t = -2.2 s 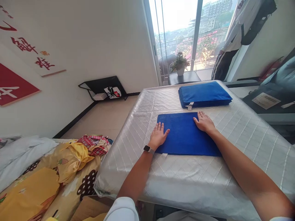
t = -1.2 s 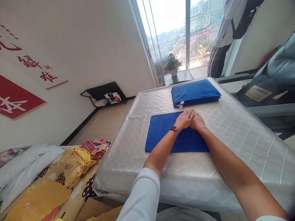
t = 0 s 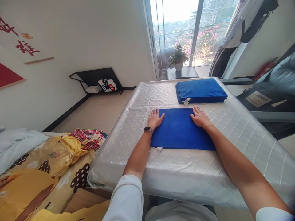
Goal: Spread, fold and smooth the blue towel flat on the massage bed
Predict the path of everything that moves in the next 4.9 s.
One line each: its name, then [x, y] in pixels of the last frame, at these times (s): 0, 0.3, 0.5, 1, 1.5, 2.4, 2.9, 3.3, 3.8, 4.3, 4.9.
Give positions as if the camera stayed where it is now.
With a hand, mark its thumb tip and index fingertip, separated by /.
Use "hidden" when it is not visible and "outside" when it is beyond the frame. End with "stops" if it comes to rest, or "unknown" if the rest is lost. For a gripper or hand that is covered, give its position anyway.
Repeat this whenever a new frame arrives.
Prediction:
left hand: [164, 114]/[158, 109] [164, 114]/[158, 110] [164, 114]/[158, 110] [166, 111]/[158, 108] [196, 114]/[193, 109] [165, 114]/[159, 110] [166, 114]/[159, 110] [166, 114]/[159, 110] [165, 113]/[160, 109] [211, 131]/[209, 120] [174, 118]/[170, 113]

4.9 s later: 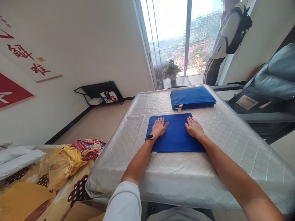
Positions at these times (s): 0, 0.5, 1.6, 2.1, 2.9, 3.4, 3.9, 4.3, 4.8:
left hand: [168, 123]/[165, 119] [161, 123]/[156, 119] [171, 121]/[167, 116] [177, 118]/[171, 115] [160, 119]/[155, 116] [158, 118]/[154, 113] [191, 126]/[186, 120] [162, 129]/[158, 124] [157, 130]/[152, 126]

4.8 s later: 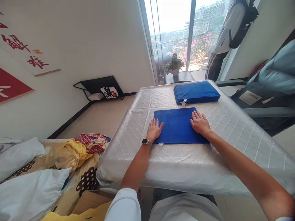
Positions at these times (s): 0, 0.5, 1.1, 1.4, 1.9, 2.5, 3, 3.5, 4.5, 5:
left hand: [163, 124]/[157, 120] [164, 125]/[158, 119] [198, 129]/[193, 121] [172, 134]/[167, 126] [164, 140]/[156, 129] [167, 140]/[159, 130] [202, 146]/[197, 133] [178, 154]/[175, 143] [183, 143]/[181, 137] [184, 134]/[179, 125]

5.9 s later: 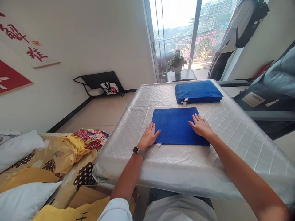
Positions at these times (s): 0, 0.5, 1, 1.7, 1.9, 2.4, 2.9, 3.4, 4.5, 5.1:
left hand: [160, 131]/[155, 123] [161, 130]/[156, 122] [200, 130]/[196, 120] [155, 118]/[149, 116] [155, 117]/[150, 114] [161, 122]/[156, 117] [168, 120]/[163, 113] [203, 112]/[200, 109] unknown
right hand: [190, 121]/[193, 115] [191, 123]/[194, 117] [193, 125]/[193, 118] [192, 123]/[194, 117] [192, 120]/[194, 114] [190, 113]/[193, 108] [189, 113]/[193, 108] [191, 117]/[191, 109] [190, 113]/[194, 108] [190, 113]/[194, 108]

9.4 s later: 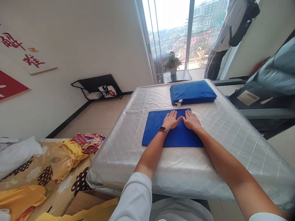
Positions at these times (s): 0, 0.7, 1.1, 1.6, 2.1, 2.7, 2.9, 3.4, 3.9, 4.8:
left hand: [181, 117]/[177, 112] [158, 118]/[153, 114] [158, 118]/[153, 114] [159, 117]/[154, 112] [188, 129]/[182, 121] [156, 130]/[150, 124] [156, 130]/[150, 124] [180, 136]/[176, 126] [168, 142]/[165, 131] [157, 143]/[153, 134]
right hand: [183, 117]/[186, 112] [183, 117]/[186, 112] [185, 121]/[187, 115] [184, 124]/[188, 118] [185, 124]/[187, 118] [185, 123]/[188, 116] [186, 129]/[189, 121] [186, 137]/[190, 128] [185, 137]/[189, 128] [184, 132]/[187, 123]

